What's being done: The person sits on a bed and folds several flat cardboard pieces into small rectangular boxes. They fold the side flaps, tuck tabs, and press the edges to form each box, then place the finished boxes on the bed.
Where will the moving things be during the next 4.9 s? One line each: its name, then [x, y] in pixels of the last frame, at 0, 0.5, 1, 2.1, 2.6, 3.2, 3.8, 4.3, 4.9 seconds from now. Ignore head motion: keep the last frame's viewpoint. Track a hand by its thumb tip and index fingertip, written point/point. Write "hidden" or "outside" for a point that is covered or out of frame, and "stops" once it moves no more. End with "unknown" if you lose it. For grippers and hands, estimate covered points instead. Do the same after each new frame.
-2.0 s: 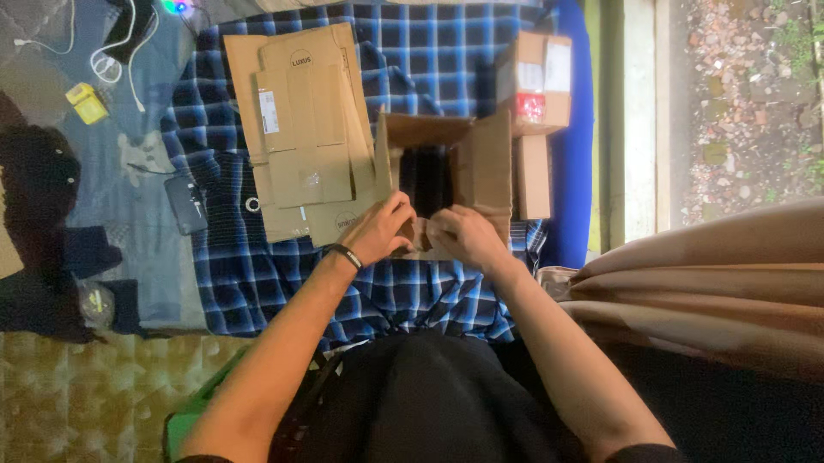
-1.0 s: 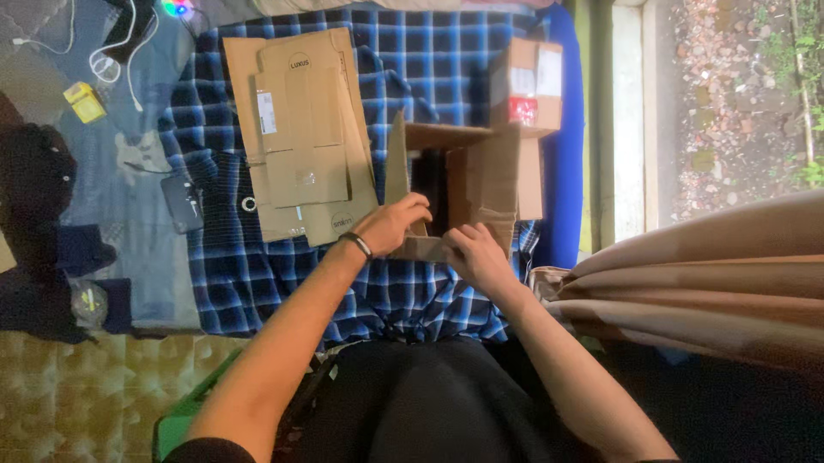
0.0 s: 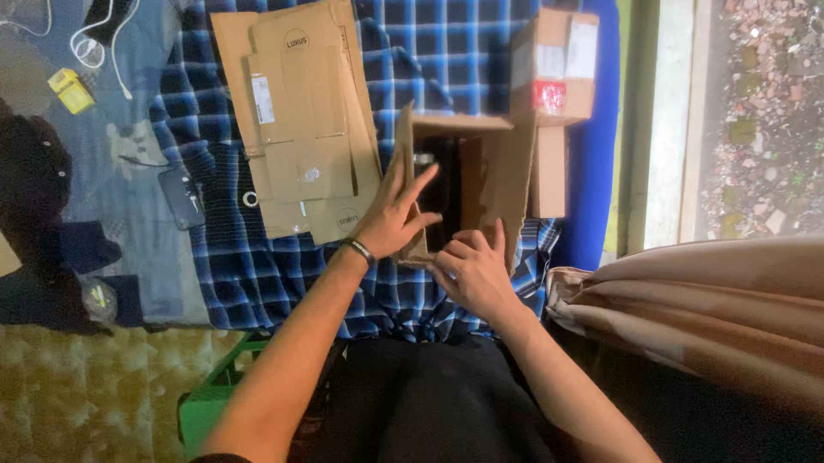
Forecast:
left hand: [437, 215]/[432, 162] [446, 216]/[456, 176] [427, 206]/[429, 157] [433, 168]/[428, 97] [439, 184]/[437, 117] [432, 246]/[463, 212] [422, 240]/[458, 235] [432, 244]/[444, 213] [442, 245]/[443, 205]
right hand: [431, 269]/[435, 264] [429, 272]/[435, 259] [446, 120]/[454, 111] [435, 279]/[435, 263] [458, 238]/[455, 218] [525, 263]/[503, 243] [493, 225]/[505, 222] [481, 230]/[464, 211] [464, 220]/[470, 201]

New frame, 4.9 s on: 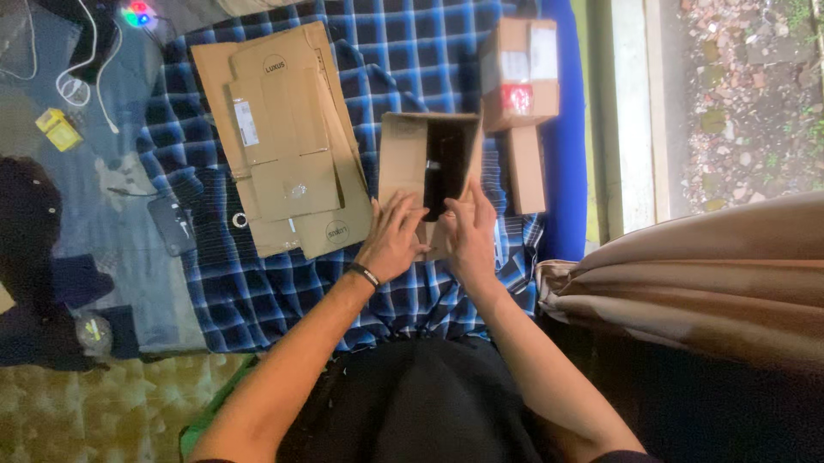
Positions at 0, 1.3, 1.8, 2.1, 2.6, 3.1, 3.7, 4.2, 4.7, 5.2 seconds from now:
left hand: [426, 248]/[423, 209] [421, 159]/[396, 114] [416, 158]/[410, 120] [411, 153]/[408, 125] [413, 142]/[402, 118] [434, 161]/[425, 115] [429, 212]/[435, 170] [430, 205]/[442, 194] [422, 248]/[429, 243] [420, 224]/[434, 217]
right hand: [444, 221]/[447, 202] [434, 164]/[442, 117] [439, 153]/[437, 106] [440, 151]/[435, 114] [441, 159]/[436, 136] [452, 169]/[448, 147] [451, 199]/[443, 176] [461, 233]/[441, 223] [452, 224]/[465, 216] [473, 235]/[461, 214]

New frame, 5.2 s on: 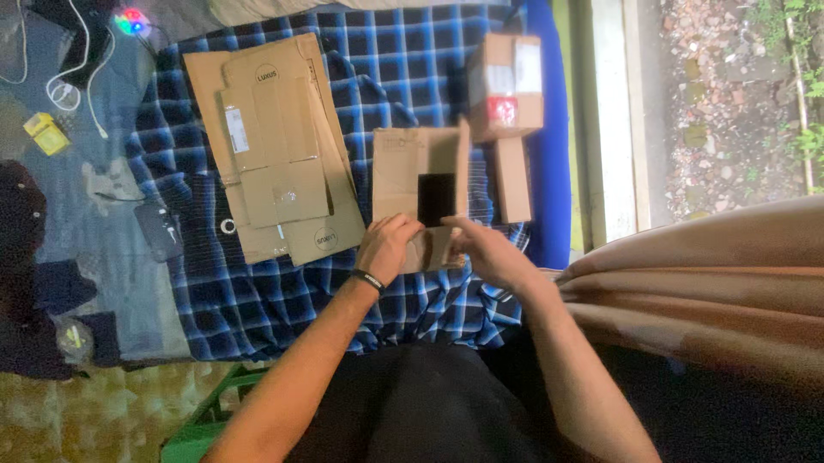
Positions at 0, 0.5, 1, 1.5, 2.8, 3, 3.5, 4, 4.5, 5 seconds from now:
left hand: [407, 233]/[420, 227] [408, 212]/[403, 185] [411, 198]/[395, 162] [417, 203]/[385, 162] [421, 174]/[436, 145] [433, 166]/[436, 134] [429, 148]/[434, 138] [439, 170]/[436, 134] [390, 194]/[381, 174] [375, 223]/[374, 208]
right hand: [458, 245]/[447, 225] [422, 203]/[418, 192] [421, 193]/[432, 140] [419, 174]/[417, 139] [457, 172]/[450, 126] [469, 170]/[460, 129] [437, 189]/[435, 160] [431, 189]/[434, 169] [459, 195]/[457, 183] [454, 230]/[459, 203]

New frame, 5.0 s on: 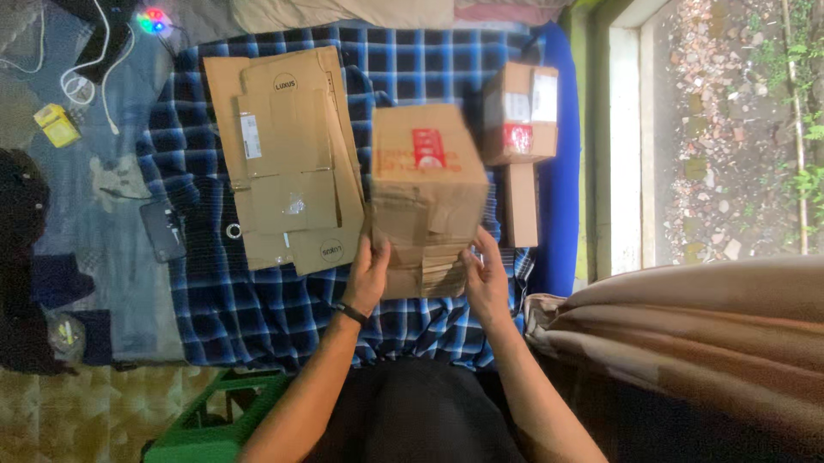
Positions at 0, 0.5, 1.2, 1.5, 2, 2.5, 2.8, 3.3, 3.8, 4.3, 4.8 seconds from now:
brown cardboard box with folding flaps: [426, 203] [447, 172] [429, 214] [418, 248] [430, 201] [426, 186] [416, 185] [422, 178] [425, 180] [423, 188] [446, 189]
left hand: [386, 240]/[385, 224] [389, 259]/[383, 224] [376, 272]/[383, 260] [391, 275]/[378, 259] [383, 229]/[379, 217] [366, 237]/[361, 197] [374, 232]/[367, 206] [380, 238]/[386, 218] [395, 250]/[387, 234] [384, 252]/[383, 222] [414, 258]/[422, 211]
right hand: [464, 252]/[471, 225] [481, 260]/[484, 249] [460, 288]/[464, 264] [461, 274]/[472, 257] [472, 243]/[479, 210] [487, 229]/[491, 208] [444, 270]/[455, 245] [459, 237]/[455, 208] [447, 199]/[442, 169] [448, 173]/[442, 148] [438, 189]/[442, 172]

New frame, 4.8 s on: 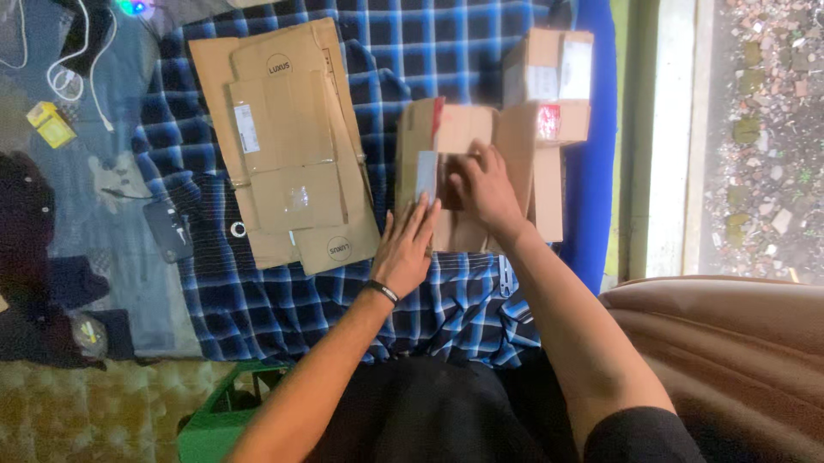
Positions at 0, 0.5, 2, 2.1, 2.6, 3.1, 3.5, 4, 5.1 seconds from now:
left hand: [426, 252]/[434, 203] [416, 232]/[444, 206] [431, 252]/[433, 223] [430, 251]/[432, 223] [431, 248]/[439, 218] [425, 243]/[452, 226] [422, 245]/[440, 246] [430, 250]/[447, 231] [430, 216]/[432, 164]
right hand: [451, 176]/[456, 156] [460, 220]/[458, 214] [468, 117]/[459, 90] [465, 114]/[461, 89] [472, 181]/[465, 153] [515, 265]/[499, 251] [480, 239]/[482, 230] [468, 239]/[459, 219] [470, 101]/[466, 84]

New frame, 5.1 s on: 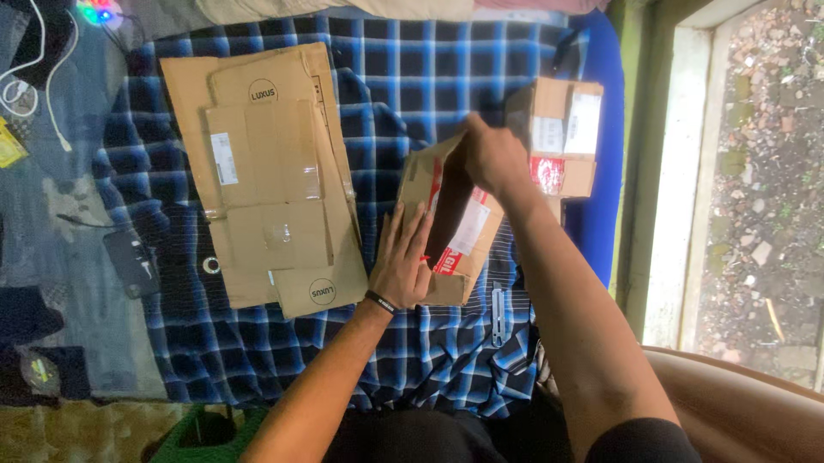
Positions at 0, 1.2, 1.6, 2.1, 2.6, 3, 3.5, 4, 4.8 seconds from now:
brown cardboard box with folding flaps: [448, 221] [447, 230] [443, 231] [435, 235] [463, 191] [441, 245] [502, 260] [480, 276] [467, 281]
narrow plain cardboard box: [554, 210] [554, 210] [554, 210] [554, 210] [554, 210] [554, 210] [554, 210] [554, 210] [692, 380]
left hand: [422, 263]/[427, 211] [437, 223]/[469, 177] [439, 229]/[452, 197] [414, 197]/[398, 180] [379, 252]/[389, 236] [393, 271]/[388, 256] [468, 328]/[443, 288] [473, 332]/[433, 297] [469, 334]/[436, 288]
right hand: [470, 142]/[467, 123] [459, 225]/[480, 174] [458, 226]/[514, 191] [449, 240]/[488, 202] [497, 269]/[487, 252] [482, 284]/[481, 266] [546, 313]/[541, 293] [520, 320]/[515, 300] [551, 320]/[554, 303]

